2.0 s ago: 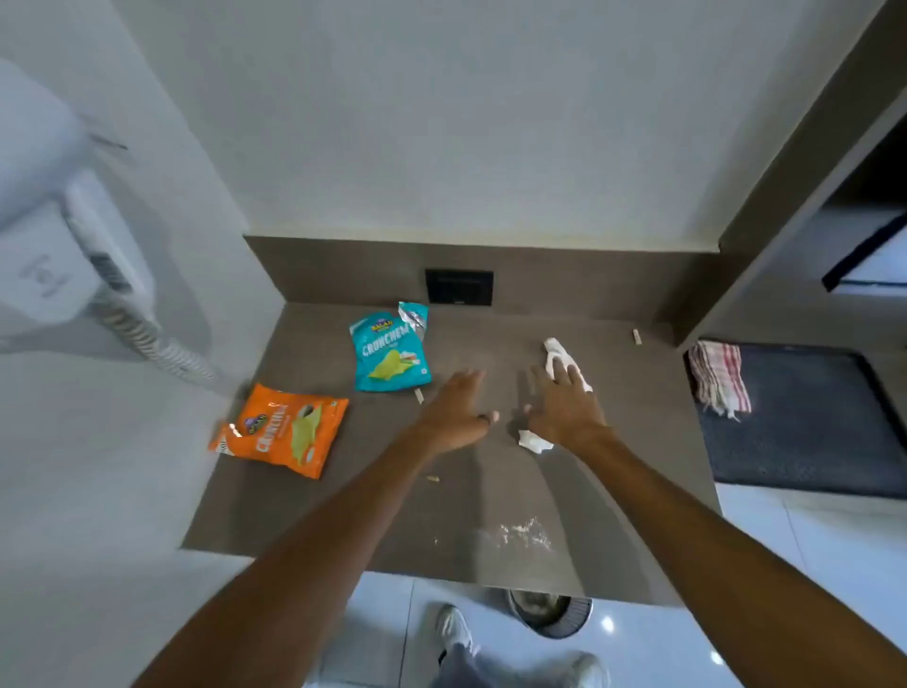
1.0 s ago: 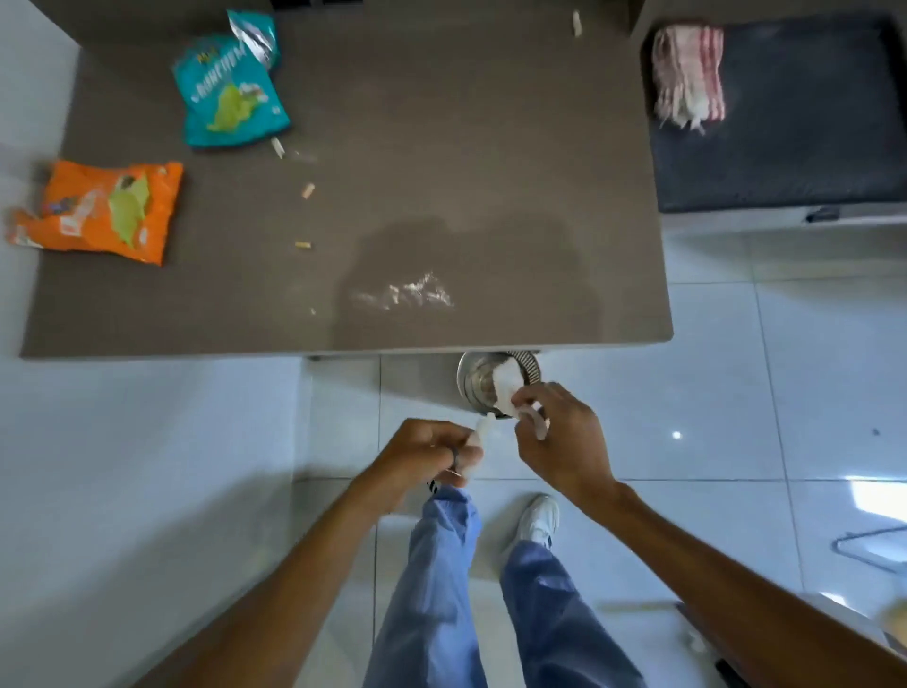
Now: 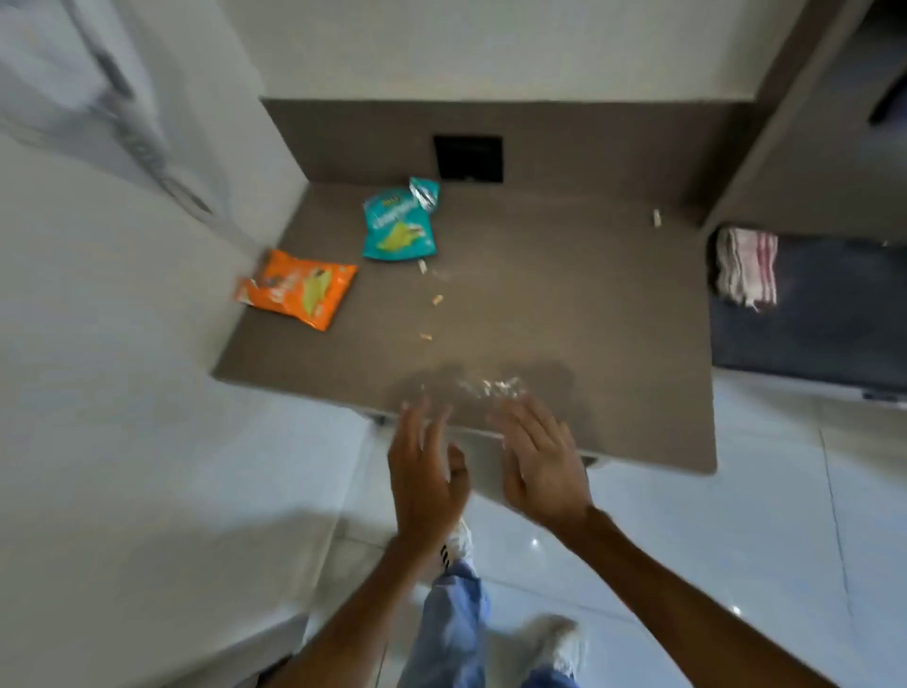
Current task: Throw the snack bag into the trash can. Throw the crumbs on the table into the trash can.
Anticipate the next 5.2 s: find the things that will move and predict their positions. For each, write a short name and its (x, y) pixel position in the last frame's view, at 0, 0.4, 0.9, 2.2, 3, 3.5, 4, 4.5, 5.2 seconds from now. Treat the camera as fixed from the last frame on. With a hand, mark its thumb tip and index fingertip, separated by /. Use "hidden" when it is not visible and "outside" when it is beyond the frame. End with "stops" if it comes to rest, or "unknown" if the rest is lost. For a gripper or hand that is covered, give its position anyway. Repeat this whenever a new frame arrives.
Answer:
orange snack bag: (299, 288) (299, 288) (291, 256) (543, 475) (541, 497) stops
teal snack bag: (400, 223) (400, 223) (381, 214) (559, 463) (564, 501) stops
left hand: (452, 445)/(445, 408) (352, 284)/(303, 255) (303, 265)/(299, 260) (549, 486)/(548, 479) (521, 381)/(494, 331) (424, 349)/(444, 331) (403, 282)/(416, 264) (425, 271)/(426, 274) (529, 463)/(535, 446)
right hand: (511, 450)/(498, 410) (406, 251)/(414, 218) (396, 220)/(428, 172) (537, 499)/(549, 480) (563, 373)/(567, 328) (624, 227)/(635, 218) (478, 282)/(465, 273) (477, 309)/(469, 305) (561, 472)/(538, 478)

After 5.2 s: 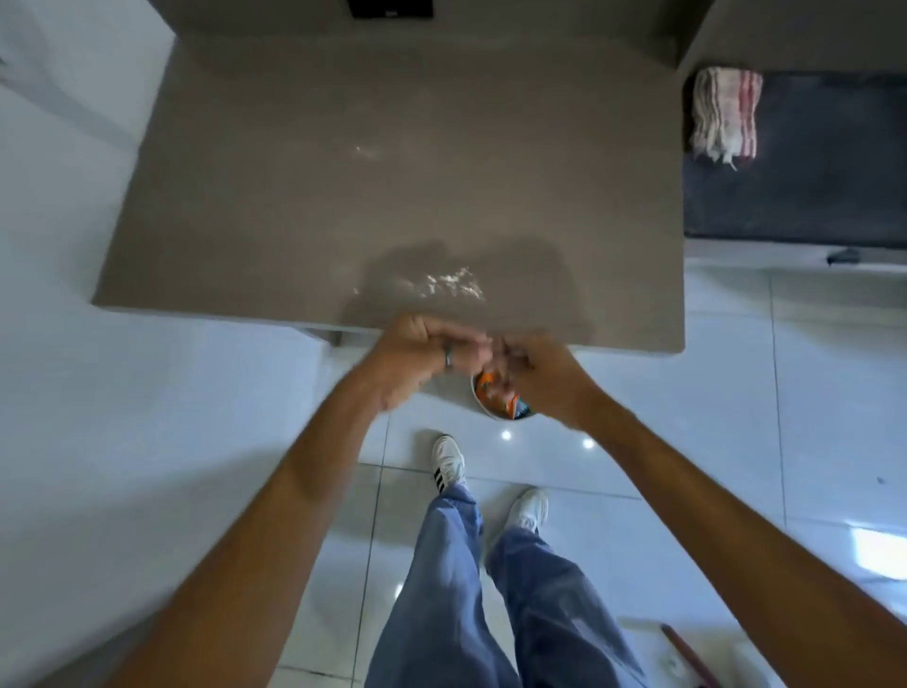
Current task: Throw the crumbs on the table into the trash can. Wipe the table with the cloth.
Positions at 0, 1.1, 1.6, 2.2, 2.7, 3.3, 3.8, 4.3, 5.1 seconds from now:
red and white checked cloth: (726, 113) (726, 113) (732, 84) (612, 219) (618, 259) (618, 259) (618, 259) (496, 264) (318, 333)
round metal trash can: (503, 396) (503, 396) (503, 396) (503, 396) (503, 396) (502, 388) (440, 392) (376, 384) (320, 391)
left hand: (480, 361)/(485, 340) (537, 365)/(544, 328) (606, 174)/(581, 132) (558, 279)/(536, 228) (500, 440)/(483, 400) (492, 402)/(486, 388) (415, 447)/(413, 407) (335, 440)/(343, 389) (282, 422)/(292, 371)
right hand: (518, 367)/(492, 376) (598, 343)/(585, 324) (702, 120)/(726, 83) (603, 267)/(602, 217) (533, 444)/(533, 407) (531, 409)/(538, 396) (532, 277)/(526, 248) (424, 247)/(487, 223) (319, 367)/(287, 320)

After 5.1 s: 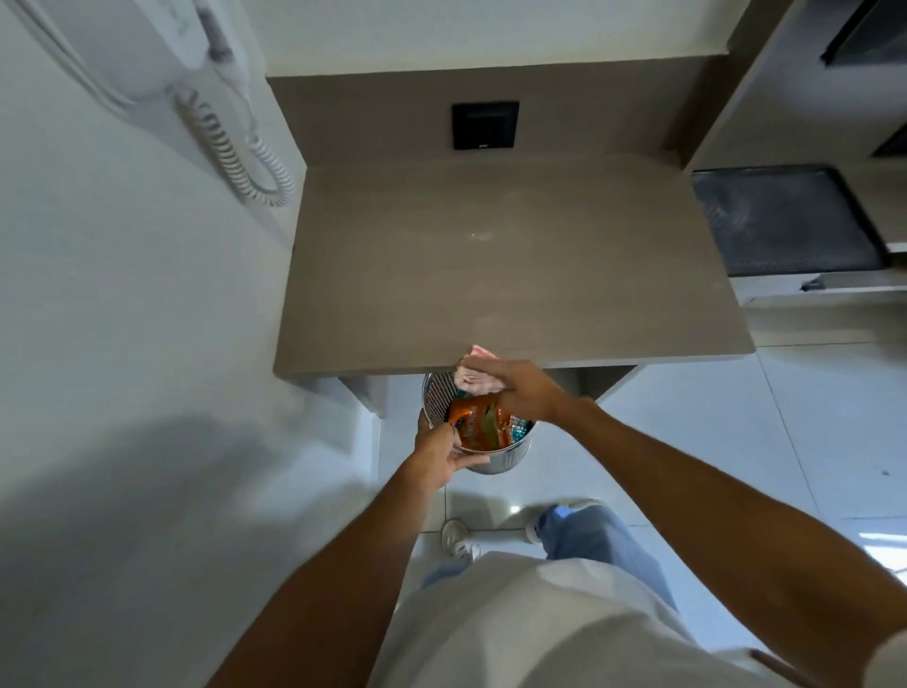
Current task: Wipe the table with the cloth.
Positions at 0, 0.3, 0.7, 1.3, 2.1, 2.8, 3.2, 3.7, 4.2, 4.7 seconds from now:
red and white checked cloth: (478, 372) (500, 337) (457, 322) (506, 194) (665, 265) (492, 354) (670, 299) (641, 343) (708, 325) (708, 325)
round metal trash can: (479, 421) (483, 405) (482, 405) (515, 407) (543, 413) (531, 419) (595, 413) (639, 421) (611, 431) (578, 422)
left hand: (459, 448)/(450, 409) (457, 427)/(447, 398) (455, 435)/(446, 401) (485, 425)/(472, 399) (526, 457)/(506, 418) (519, 465)/(501, 423) (575, 453)/(558, 410) (619, 460)/(603, 422) (592, 463)/(572, 435) (565, 428)/(561, 417)
right hand: (497, 393)/(465, 361) (500, 332)/(493, 326) (458, 329)/(457, 297) (516, 197)/(520, 177) (663, 270)/(688, 253) (517, 367)/(493, 340) (694, 324)/(696, 280) (685, 373)/(674, 321) (681, 385)/(674, 360) (600, 449)/(602, 437)

